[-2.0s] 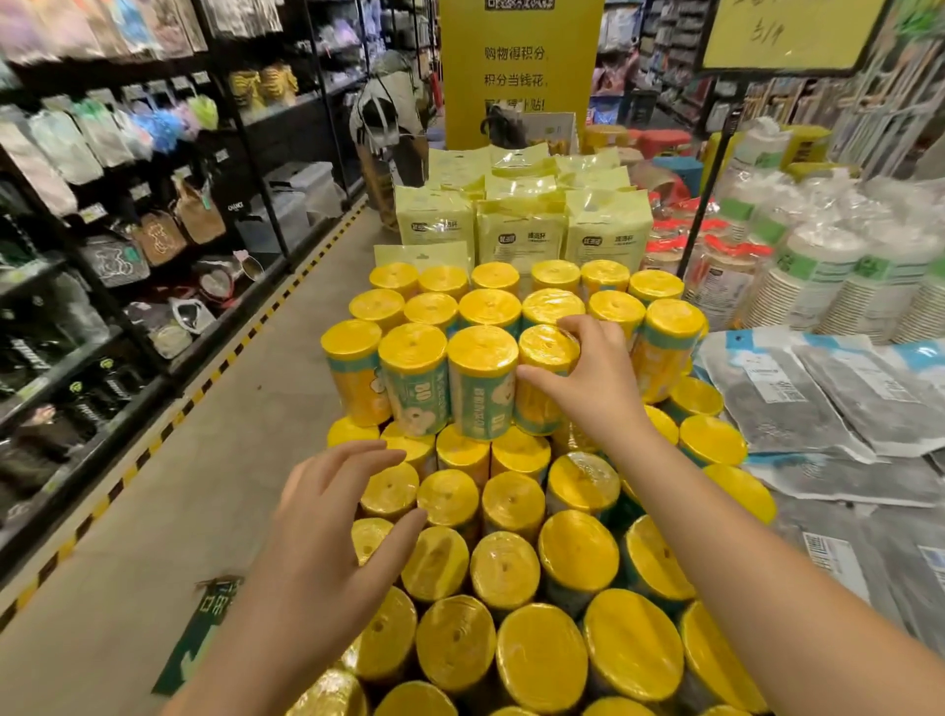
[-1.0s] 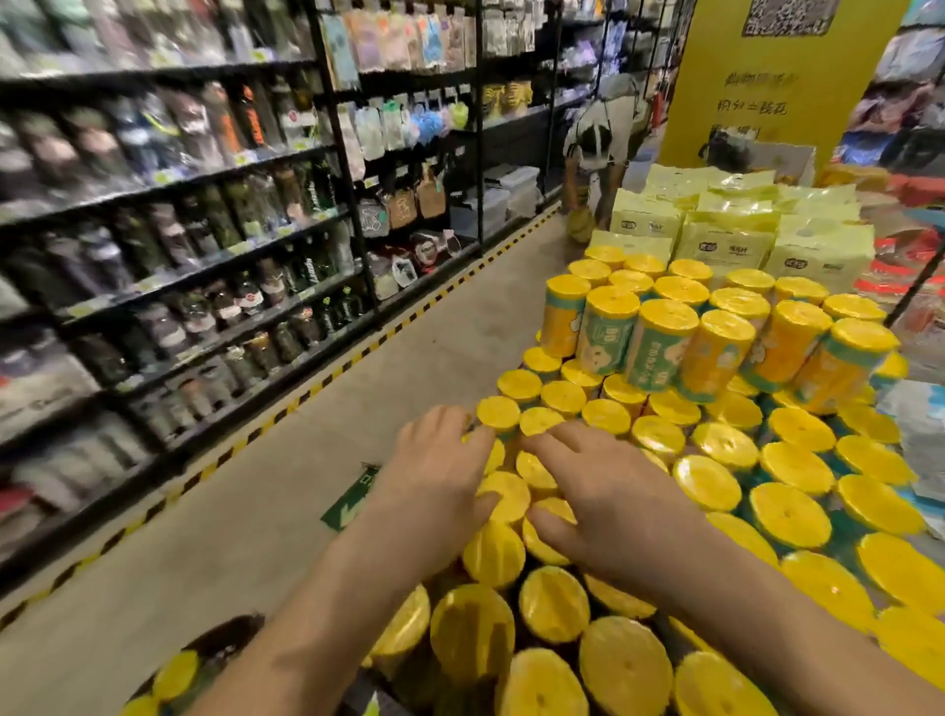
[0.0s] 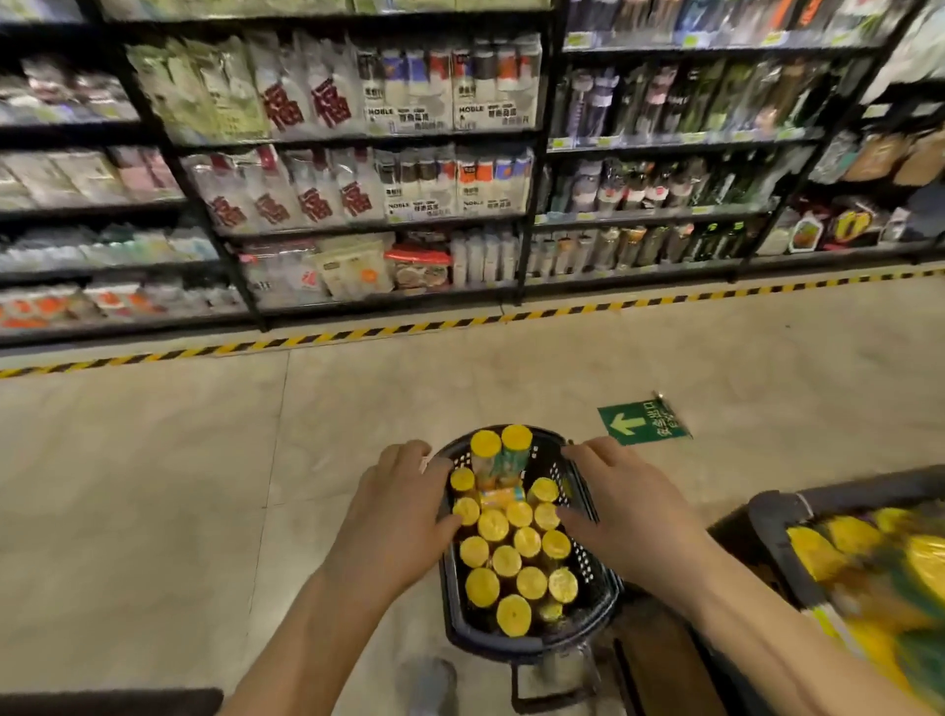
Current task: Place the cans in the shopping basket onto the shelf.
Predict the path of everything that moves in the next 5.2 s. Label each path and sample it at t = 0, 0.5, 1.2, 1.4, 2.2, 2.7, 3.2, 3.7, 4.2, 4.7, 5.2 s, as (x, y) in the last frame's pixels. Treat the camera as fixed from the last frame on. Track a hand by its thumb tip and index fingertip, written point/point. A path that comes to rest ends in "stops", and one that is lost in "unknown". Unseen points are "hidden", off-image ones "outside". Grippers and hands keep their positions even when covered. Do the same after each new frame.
teal can with yellow lid: (486, 455) (486, 455) (486, 455) (492, 449) (464, 432) (459, 398) (530, 259) (687, 178) outside outside hidden
teal can with yellow lid: (515, 450) (515, 450) (515, 450) (515, 450) (511, 446) (522, 407) (643, 264) (906, 173) outside hidden hidden
left hand: (464, 507)/(455, 453) (466, 453)/(464, 420) (488, 471)/(486, 433) (493, 464)/(490, 424) (474, 441)/(449, 412) (469, 408)/(445, 372) (545, 256)/(516, 189) (733, 163)/(692, 56) outside outside unknown
right hand: (551, 504)/(557, 442) (525, 452)/(534, 416) (521, 469)/(526, 443) (523, 468)/(528, 444) (503, 455)/(522, 421) (510, 417)/(531, 386) (621, 272)/(671, 212) (895, 162)/outside outside unknown

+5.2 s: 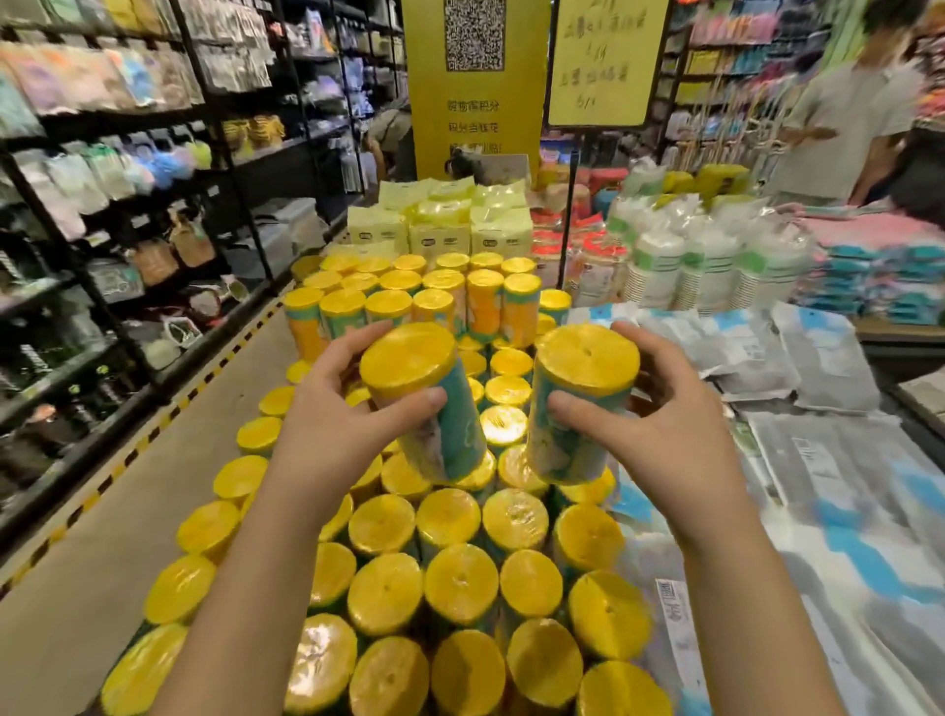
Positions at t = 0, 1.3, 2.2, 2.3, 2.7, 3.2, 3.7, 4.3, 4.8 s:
teal can with yellow lid: (422, 399) (479, 323) stops
teal can with yellow lid: (579, 402) (564, 350) (520, 329) stops
left hand: (446, 395)/(394, 317) (493, 308)/(474, 276) (454, 327)/(444, 292) (450, 330)/(440, 296) (438, 327)/(426, 292) (308, 442)/(295, 382) outside unknown
right hand: (555, 403)/(611, 320) (547, 353)/(579, 303) (507, 318)/(534, 285) (508, 321)/(535, 287) (484, 313)/(499, 262) (308, 436)/(291, 371) outside outside outside

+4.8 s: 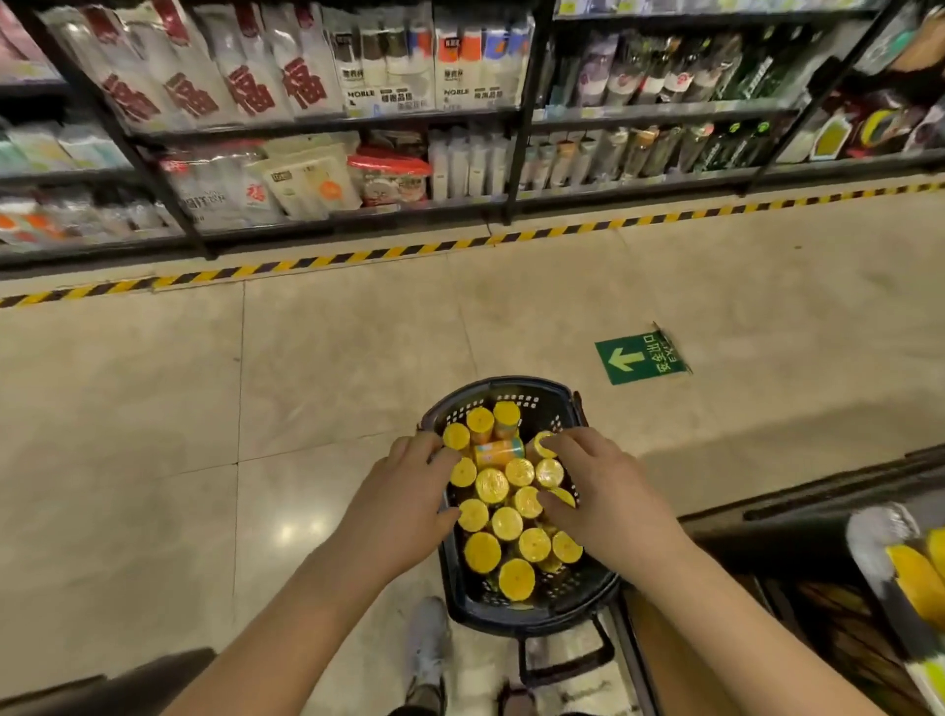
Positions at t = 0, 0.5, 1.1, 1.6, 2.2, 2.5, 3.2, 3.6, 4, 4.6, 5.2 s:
orange can with yellow lid: (462, 472) (462, 472) (462, 472) (471, 463) (461, 443) (466, 414) (827, 118) outside hidden hidden hidden
teal can with yellow lid: (492, 486) (492, 486) (492, 486) (492, 486) (490, 480) (514, 435) outside hidden hidden hidden hidden
left hand: (463, 501)/(465, 447) (476, 489)/(474, 456) (452, 492)/(470, 471) (473, 479)/(469, 442) (471, 461)/(454, 421) (470, 436)/(460, 387) (918, 68)/outside unknown
right hand: (540, 494)/(539, 439) (515, 484)/(513, 453) (507, 497)/(507, 469) (506, 496)/(499, 460) (493, 503)/(490, 464) (510, 458)/(518, 411) outside unknown

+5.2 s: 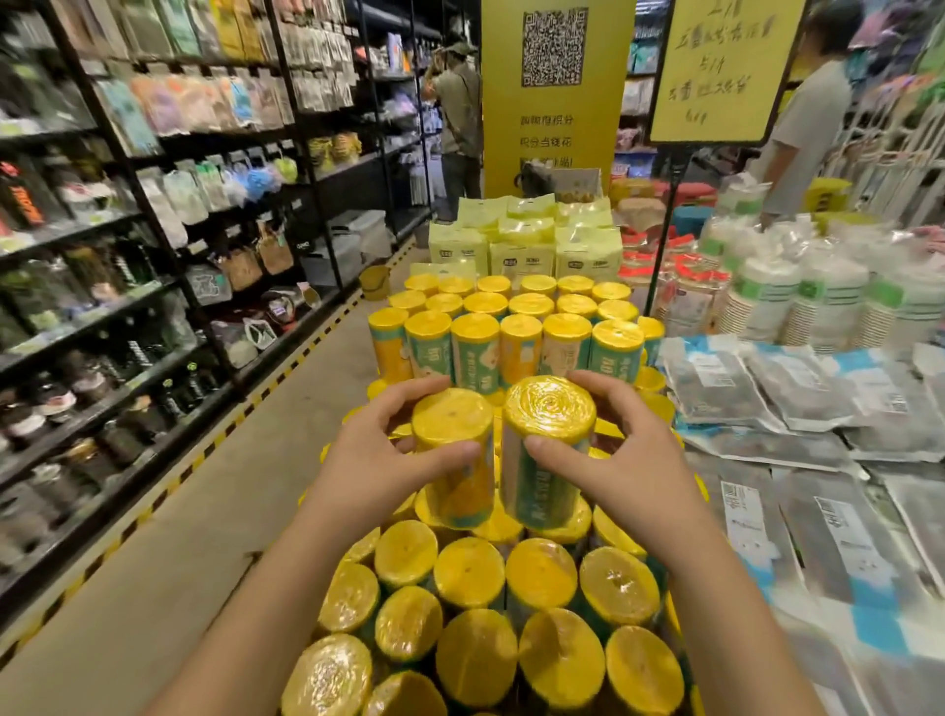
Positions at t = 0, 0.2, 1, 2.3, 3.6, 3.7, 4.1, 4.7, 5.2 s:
orange can with yellow lid: (455, 456) (409, 427) (384, 363) (377, 361) stops
teal can with yellow lid: (545, 449) (491, 420) (458, 392) (421, 376) stops
left hand: (475, 449)/(449, 377) (426, 416)/(405, 360) (399, 348)/(368, 323) (354, 408)/(343, 367) outside outside outside outside outside
right hand: (532, 445)/(568, 368) (474, 416)/(512, 348) (437, 388)/(472, 337) (383, 394)/(392, 338) outside outside outside outside outside

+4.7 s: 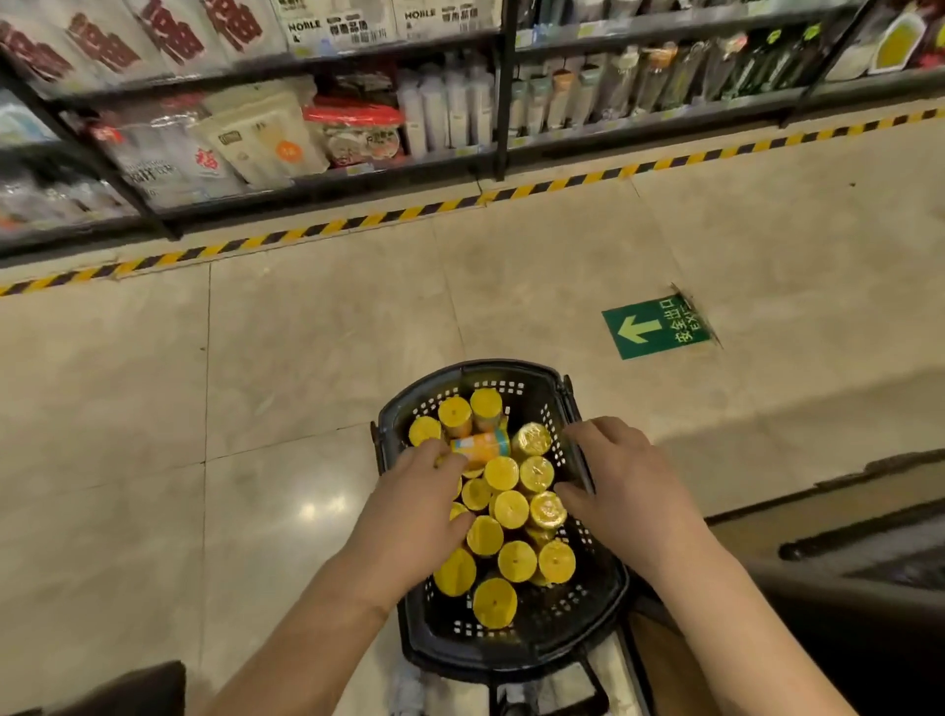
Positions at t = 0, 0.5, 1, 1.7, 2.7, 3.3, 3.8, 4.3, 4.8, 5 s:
orange can with yellow lid: (502, 474) (502, 474) (502, 474) (466, 437) (445, 376) hidden hidden hidden hidden hidden
orange can with yellow lid: (530, 441) (530, 441) (530, 441) (518, 443) (559, 377) hidden hidden hidden hidden hidden
left hand: (478, 511)/(473, 453) (490, 488)/(492, 451) (490, 487)/(516, 451) (474, 454)/(458, 411) (456, 405)/(435, 322) unknown
right hand: (556, 484)/(563, 431) (533, 490)/(536, 459) (531, 490)/(536, 465) (522, 454)/(523, 418) (550, 403)/(578, 325) unknown

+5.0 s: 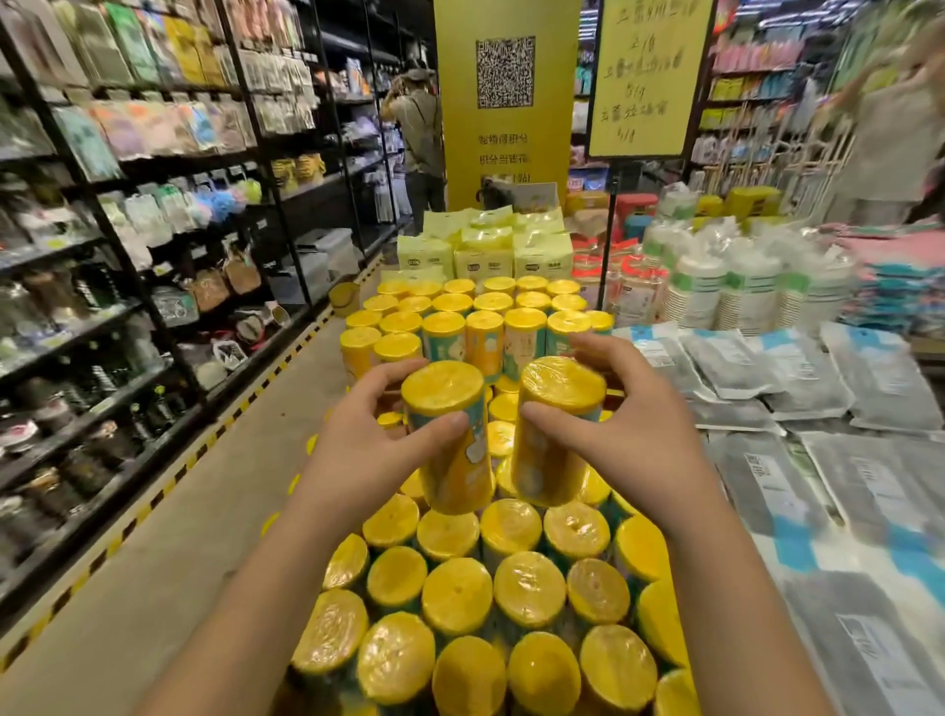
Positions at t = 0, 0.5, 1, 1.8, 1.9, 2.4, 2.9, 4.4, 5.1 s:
orange can with yellow lid: (449, 435) (430, 386) (441, 350) (442, 365) (442, 364) (442, 364) (442, 364) hidden hidden
orange can with yellow lid: (555, 430) (493, 375) (513, 354) (486, 352) (480, 352) (478, 353) (478, 353) hidden hidden
left hand: (462, 416)/(429, 351) (440, 362)/(409, 316) (453, 338)/(432, 308) (448, 354)/(430, 318) (441, 358)/(424, 322) (434, 362)/(418, 330) (398, 437)/(394, 386) outside outside
right hand: (526, 410)/(566, 331) (471, 361)/(508, 300) (495, 346)/(531, 294) (467, 348)/(491, 306) (462, 350)/(486, 311) (463, 357)/(490, 314) (418, 429)/(417, 376) outside outside

